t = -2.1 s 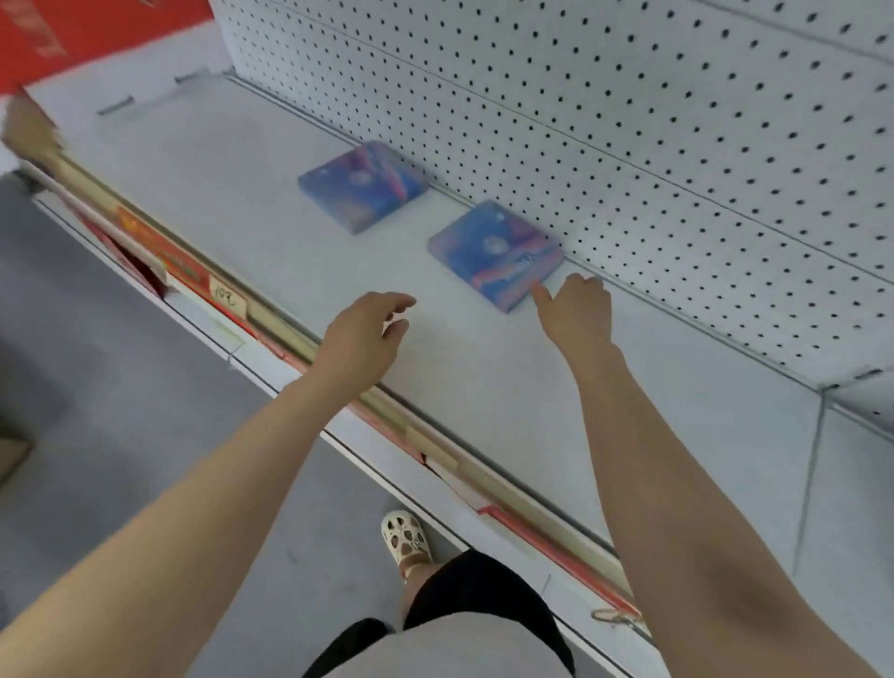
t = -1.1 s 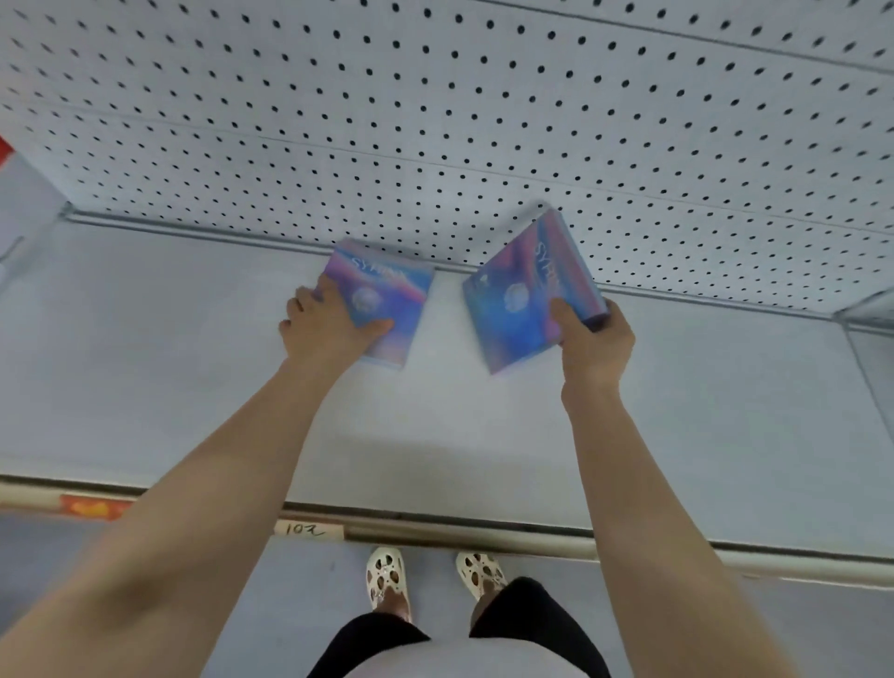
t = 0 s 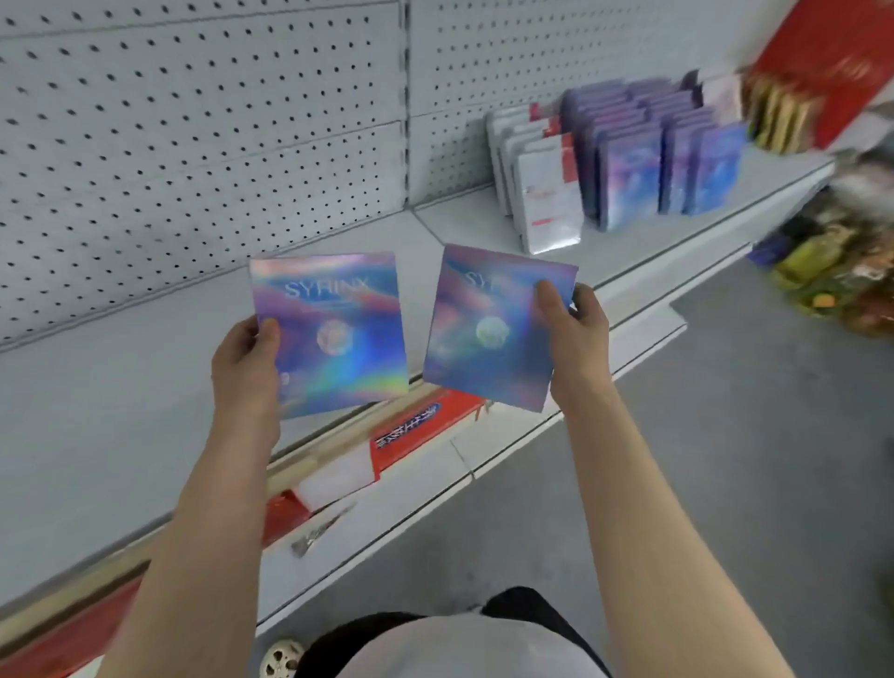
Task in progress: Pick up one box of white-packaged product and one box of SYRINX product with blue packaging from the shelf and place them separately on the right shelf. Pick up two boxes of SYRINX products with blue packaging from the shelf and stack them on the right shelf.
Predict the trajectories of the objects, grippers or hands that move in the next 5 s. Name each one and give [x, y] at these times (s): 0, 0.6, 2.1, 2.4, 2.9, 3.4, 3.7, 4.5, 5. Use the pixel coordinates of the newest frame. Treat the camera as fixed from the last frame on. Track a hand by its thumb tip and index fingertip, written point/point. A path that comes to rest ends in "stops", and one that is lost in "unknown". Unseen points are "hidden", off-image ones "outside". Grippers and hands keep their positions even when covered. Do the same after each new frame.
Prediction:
blue holographic SYRINX box: [496, 327] [680, 261] [710, 174] stops
blue holographic SYRINX box: [332, 333] [570, 231] [675, 185] [657, 194] [655, 193] stops
bunch of white boxes with red marks: [538, 182] [538, 182] [538, 182] [538, 182] [538, 182] [538, 182] [538, 186] [517, 163] [492, 165]
left hand: [272, 324]/[281, 322] [526, 218]/[537, 218] [655, 185]/[645, 185] [649, 218]/[612, 187] [642, 217]/[616, 178] [587, 201]/[560, 170] [554, 213]/[505, 192] [544, 177]/[484, 142] [519, 167]/[470, 116]
right hand: [542, 288]/[544, 301] [751, 214]/[751, 217] [681, 169]/[668, 148] [669, 178]/[660, 152] [667, 183]/[655, 150] [624, 139]/[610, 102] [568, 181]/[550, 128] [528, 98]/[530, 104] [504, 103]/[493, 110]

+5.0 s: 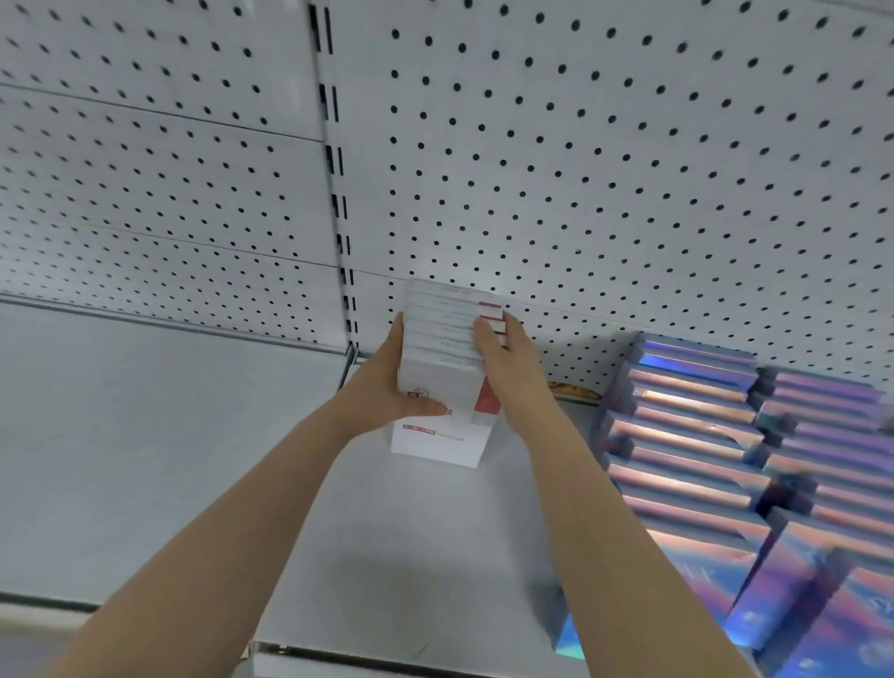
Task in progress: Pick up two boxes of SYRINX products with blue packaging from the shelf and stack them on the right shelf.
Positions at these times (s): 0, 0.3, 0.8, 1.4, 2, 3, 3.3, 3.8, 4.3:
blue holographic SYRINX box: [849, 629] [849, 629] [849, 629] [849, 629] [849, 629] [849, 629] [849, 629] [843, 627] [809, 584]
blue holographic SYRINX box: [670, 587] [670, 587] [670, 587] [670, 587] [645, 592] [651, 506] [651, 505] [629, 497] [629, 497]
row of blue SYRINX boxes: [677, 440] [677, 440] [677, 440] [677, 440] [678, 435] [685, 416] [688, 412] [700, 420] [700, 420]
row of blue SYRINX boxes: [817, 468] [817, 468] [817, 468] [817, 468] [817, 468] [817, 468] [817, 468] [813, 465] [822, 441]
left hand: [449, 408]/[425, 307] [434, 436]/[399, 321] [439, 417]/[412, 321] [419, 400]/[383, 315] [666, 623]/[590, 476] [659, 530]/[648, 433] [673, 536]/[627, 412] [726, 552]/[786, 516] [785, 617]/[855, 534]
right hand: [477, 316]/[480, 312] [439, 412]/[470, 310] [437, 394]/[469, 307] [482, 409]/[507, 319] [667, 614]/[689, 480] [683, 516]/[722, 402] [692, 521]/[726, 401] [838, 625]/[885, 496] [868, 646]/[879, 514]

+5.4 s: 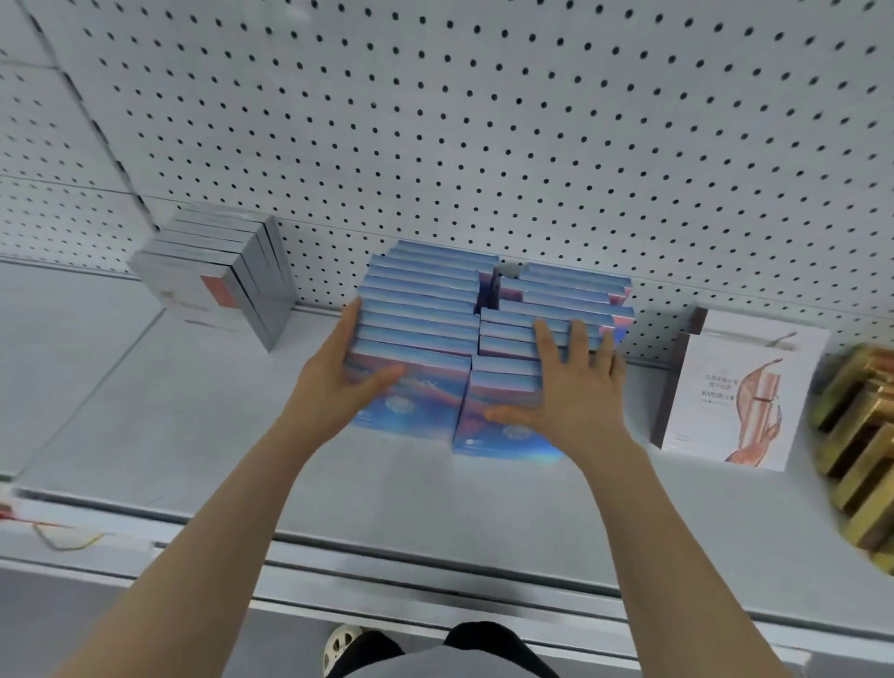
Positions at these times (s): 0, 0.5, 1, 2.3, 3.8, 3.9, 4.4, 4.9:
blue holographic SYRINX box: [506, 412] [528, 430] [526, 426] [506, 409] [510, 420] [510, 420] [513, 423] [517, 426]
blue holographic SYRINX box: [405, 396] [403, 401] [404, 400] [412, 391] [389, 386] [388, 387] [387, 385] [393, 391]
row of blue SYRINX boxes: [548, 319] [548, 333] [534, 328] [537, 314] [531, 321] stops
left hand: [399, 367]/[359, 295] [409, 288]/[384, 250] [405, 289]/[379, 252] [387, 397]/[433, 329] [472, 411]/[458, 330] [469, 408]/[458, 332] [468, 415]/[453, 321] [463, 402]/[451, 295]
right hand: [483, 404]/[541, 322] [573, 283]/[620, 277] [557, 306]/[592, 292] [514, 412]/[556, 350] [530, 332]/[575, 320] [529, 335]/[574, 321] [540, 314]/[589, 293] [537, 315]/[578, 303]

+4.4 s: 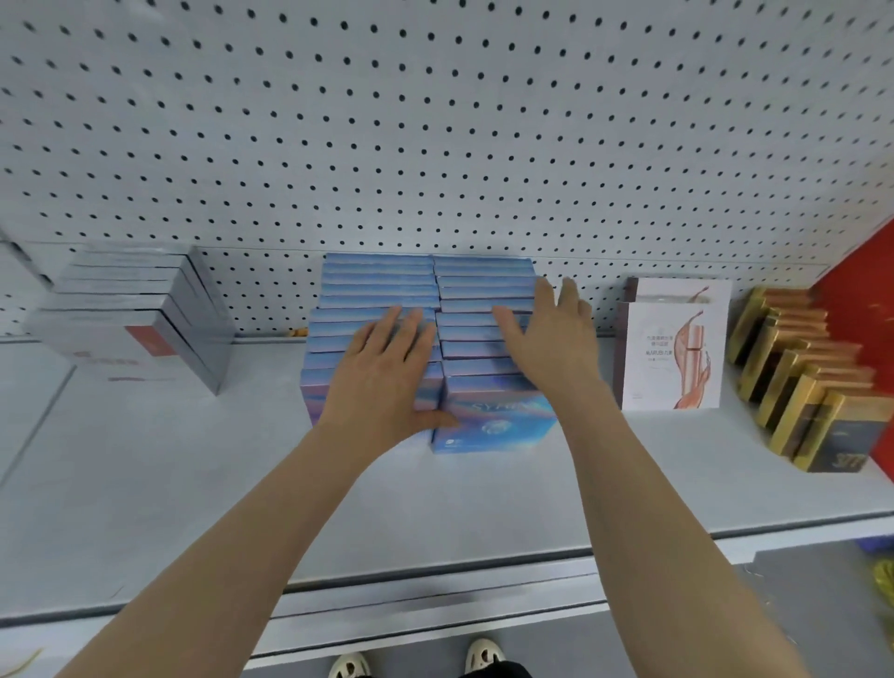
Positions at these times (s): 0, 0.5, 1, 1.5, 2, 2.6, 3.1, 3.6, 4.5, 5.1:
blue holographic SYRINX box: [493, 415] [495, 417] [485, 413] [481, 407] [484, 404] [480, 398] [486, 404] [611, 407] stops
row of blue SYRINX boxes: [377, 313] [377, 313] [378, 313] [381, 308] [378, 309] [379, 306] [375, 309] [342, 316] stops
row of blue SYRINX boxes: [487, 317] [488, 319] [494, 317] [493, 309] [493, 311] [492, 307] [495, 315] [641, 329] stops
pair of white MARUBI boxes: [673, 345] [673, 345] [673, 345] [673, 345] [673, 345] [673, 345] [673, 345] [678, 347] [615, 310] [625, 304]
left hand: [455, 418]/[420, 327] [447, 407]/[413, 302] [369, 327]/[318, 297] [365, 333]/[337, 304] [430, 401]/[424, 319] [394, 424]/[415, 336] [435, 411]/[426, 335] [649, 399]/[641, 348] [595, 334]/[573, 300] [602, 343]/[573, 308]
right hand: [503, 307]/[541, 280] [498, 308]/[531, 290] [456, 416]/[493, 325] [464, 411]/[494, 328] [470, 399]/[494, 333] [484, 408]/[474, 332] [477, 410]/[484, 337] [706, 364]/[735, 296] [647, 323]/[670, 270] [662, 326]/[672, 269]

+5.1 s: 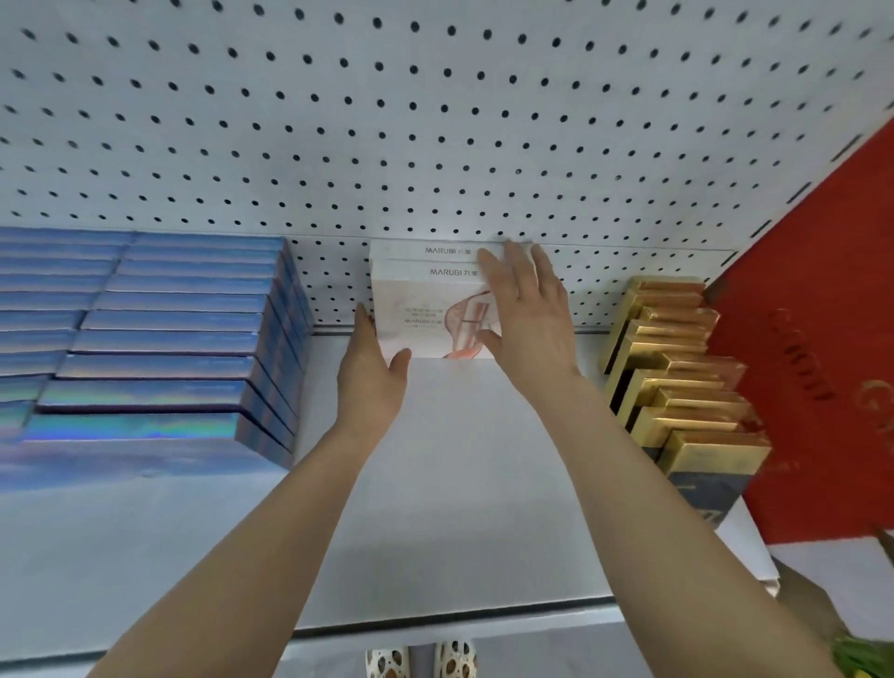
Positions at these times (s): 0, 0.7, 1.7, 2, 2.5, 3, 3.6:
row of gold and black boxes: [684, 394] [658, 388] [651, 360] [641, 361] [639, 360] [637, 348] [632, 347]
left hand: [403, 350]/[369, 303] [711, 523]/[639, 428] [678, 447]/[607, 341] [683, 446]/[629, 335] [632, 311]/[638, 302] [690, 458]/[653, 360] [664, 450]/[615, 360]
right hand: [485, 330]/[491, 254] [723, 411]/[747, 385] [725, 294]/[726, 290] [678, 301]/[663, 295] [689, 287]/[682, 271] [698, 381]/[694, 345] [697, 362]/[695, 329]

